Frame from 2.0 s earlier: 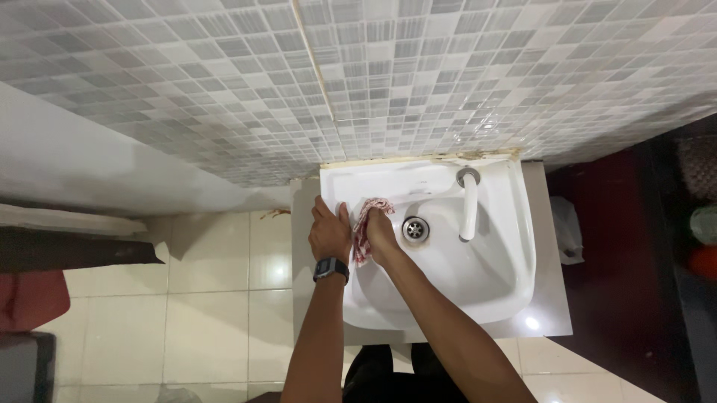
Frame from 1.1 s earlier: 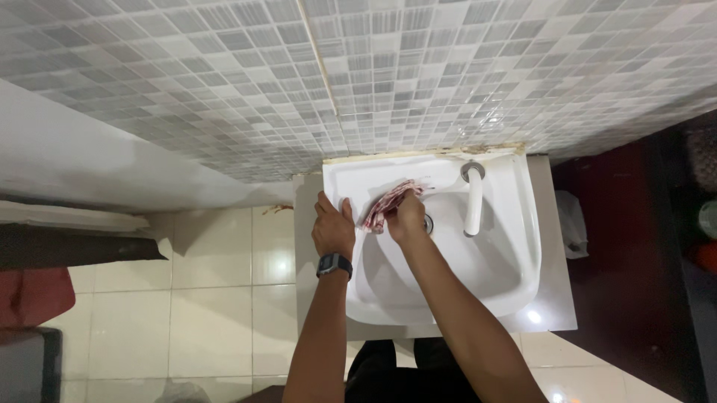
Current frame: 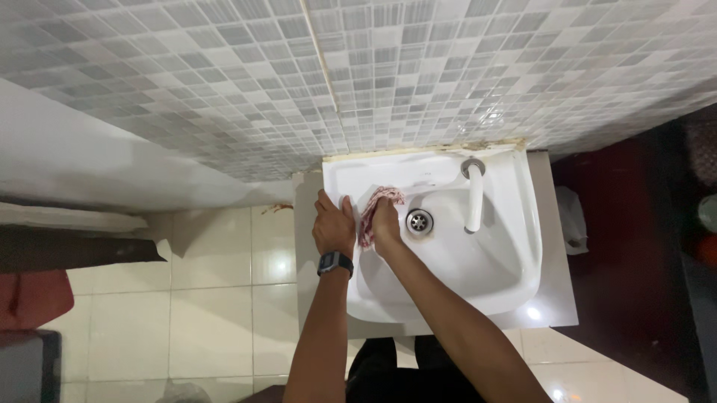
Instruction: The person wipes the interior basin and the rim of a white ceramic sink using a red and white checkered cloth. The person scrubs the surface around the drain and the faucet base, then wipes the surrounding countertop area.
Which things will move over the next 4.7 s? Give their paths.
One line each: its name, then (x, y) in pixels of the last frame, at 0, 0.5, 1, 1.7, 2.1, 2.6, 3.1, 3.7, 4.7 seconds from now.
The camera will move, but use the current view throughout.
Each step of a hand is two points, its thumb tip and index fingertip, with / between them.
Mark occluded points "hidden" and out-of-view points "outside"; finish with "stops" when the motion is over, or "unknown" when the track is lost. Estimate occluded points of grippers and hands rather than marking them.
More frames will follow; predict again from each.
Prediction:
red and white checkered cloth: (373, 212) (369, 218) (366, 229) (396, 227) (395, 235) (389, 229) (382, 221) (381, 223) (375, 231)
right hand: (385, 201)/(373, 209) (374, 212)/(364, 221) (369, 227)/(364, 224) (373, 230)/(388, 208) (372, 248)/(379, 223) (371, 242)/(381, 217) (372, 228)/(383, 205) (373, 230)/(382, 206) (369, 229)/(372, 214)

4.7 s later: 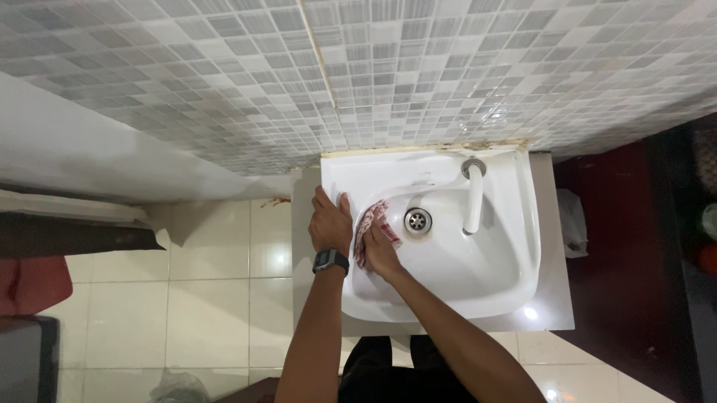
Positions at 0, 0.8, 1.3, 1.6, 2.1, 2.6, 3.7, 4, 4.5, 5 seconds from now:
red and white checkered cloth: (373, 229) (372, 227) (371, 227) (374, 216) (375, 213) (376, 218) (389, 227) (387, 236) (397, 237) (390, 243)
left hand: (344, 195)/(319, 188) (345, 194)/(319, 187) (345, 194)/(319, 187) (345, 195)/(320, 188) (346, 194)/(320, 187) (345, 194)/(319, 188) (344, 194)/(319, 187) (344, 194)/(319, 187) (346, 197)/(321, 189) (348, 216)/(320, 195)
right hand: (367, 227)/(371, 212) (368, 224)/(372, 212) (370, 222)/(379, 207) (384, 201)/(380, 200) (386, 200)/(377, 201) (376, 208)/(377, 207) (367, 238)/(385, 214) (367, 246)/(380, 220) (372, 247)/(383, 221) (367, 251)/(378, 226)

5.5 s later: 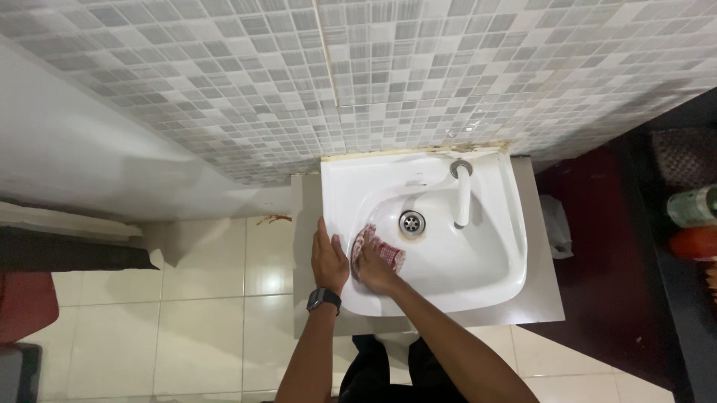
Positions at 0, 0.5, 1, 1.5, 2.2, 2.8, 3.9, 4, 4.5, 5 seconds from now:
red and white checkered cloth: (378, 251) (373, 249) (375, 248) (383, 252) (388, 246) (398, 247) (396, 248) (395, 251) (388, 259) (379, 268)
right hand: (360, 255)/(372, 237) (359, 246)/(371, 232) (359, 249)/(371, 230) (356, 255)/(363, 237) (361, 251)/(373, 229) (371, 256)/(380, 231) (372, 263)/(375, 238) (372, 264)/(373, 241) (360, 273)/(365, 249) (352, 280)/(359, 259)

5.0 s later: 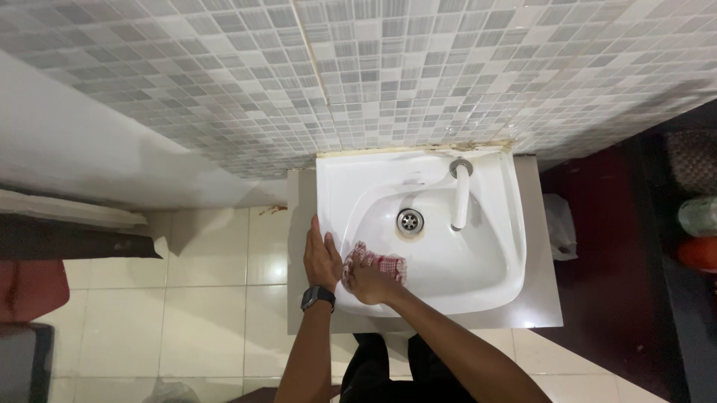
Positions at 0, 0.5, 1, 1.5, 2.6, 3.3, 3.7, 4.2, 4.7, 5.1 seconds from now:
red and white checkered cloth: (375, 266) (368, 258) (364, 251) (364, 251) (376, 263) (378, 264) (385, 268) (396, 270) (407, 274) (416, 273)
left hand: (327, 234)/(314, 215) (328, 233)/(315, 214) (328, 233)/(315, 214) (328, 235)/(315, 216) (328, 235)/(314, 216) (328, 232)/(313, 212) (344, 257)/(335, 235) (363, 269)/(361, 254) (369, 277)/(367, 274) (385, 277)/(380, 282)
right hand: (347, 279)/(355, 257) (344, 262)/(358, 240) (345, 253)/(360, 235) (348, 252)/(359, 235) (343, 273)/(349, 253) (347, 272)/(358, 247) (357, 281)/(357, 263) (368, 285)/(365, 267) (382, 286)/(380, 271) (387, 290)/(384, 278)

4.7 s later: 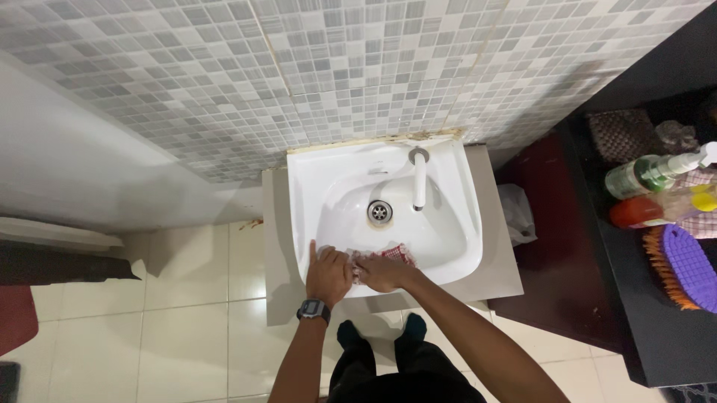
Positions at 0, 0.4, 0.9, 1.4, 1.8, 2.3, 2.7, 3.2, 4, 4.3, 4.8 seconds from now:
red and white checkered cloth: (382, 260) (391, 259) (394, 260) (395, 258) (393, 253) (398, 252) (407, 254) (411, 252) (424, 247) (434, 248) (439, 247)
left hand: (346, 262)/(343, 261) (361, 261)/(356, 267) (359, 258)/(357, 263) (359, 259)/(357, 265) (358, 259)/(356, 267) (358, 259)/(356, 268) (361, 259)/(358, 266) (383, 258)/(380, 257) (384, 259)/(382, 263) stops
right hand: (359, 272)/(358, 260) (365, 277)/(362, 267) (372, 270)/(368, 263) (371, 270)/(365, 259) (370, 266)/(367, 256) (375, 264)/(371, 255) (384, 265)/(378, 256) (391, 265)/(386, 257) (403, 262)/(394, 252) (415, 263)/(403, 254) (419, 263)/(407, 255)

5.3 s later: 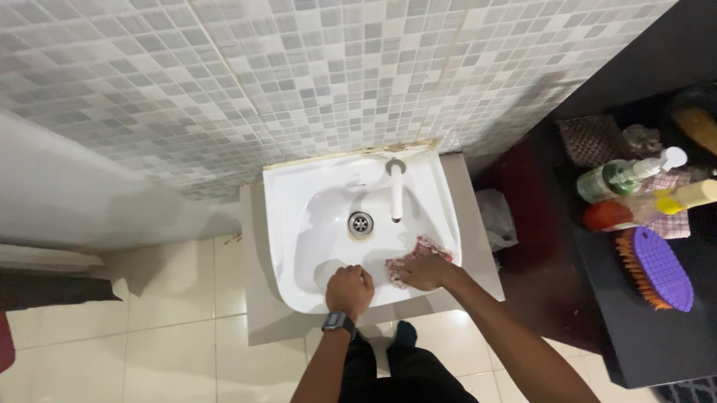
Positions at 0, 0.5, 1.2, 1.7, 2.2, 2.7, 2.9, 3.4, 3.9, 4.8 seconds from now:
red and white checkered cloth: (418, 259) (417, 259) (403, 255) (414, 247) (415, 245) (419, 235) (422, 235) (422, 230) (419, 232) (424, 236)
left hand: (364, 272)/(361, 277) (360, 276)/(356, 282) (375, 271)/(371, 273) (388, 270)/(384, 274) (387, 269)/(384, 275) (384, 268)/(382, 275) (384, 269)/(382, 275) (385, 270)/(382, 275) (390, 273)/(385, 276) (390, 274)/(387, 275)
right hand: (399, 274)/(390, 262) (398, 276)/(392, 271) (385, 283)/(382, 267) (399, 275)/(393, 259) (404, 268)/(396, 250) (414, 260)/(403, 246) (419, 261)/(406, 249) (418, 256)/(413, 246) (413, 258)/(401, 245) (417, 263)/(405, 250)

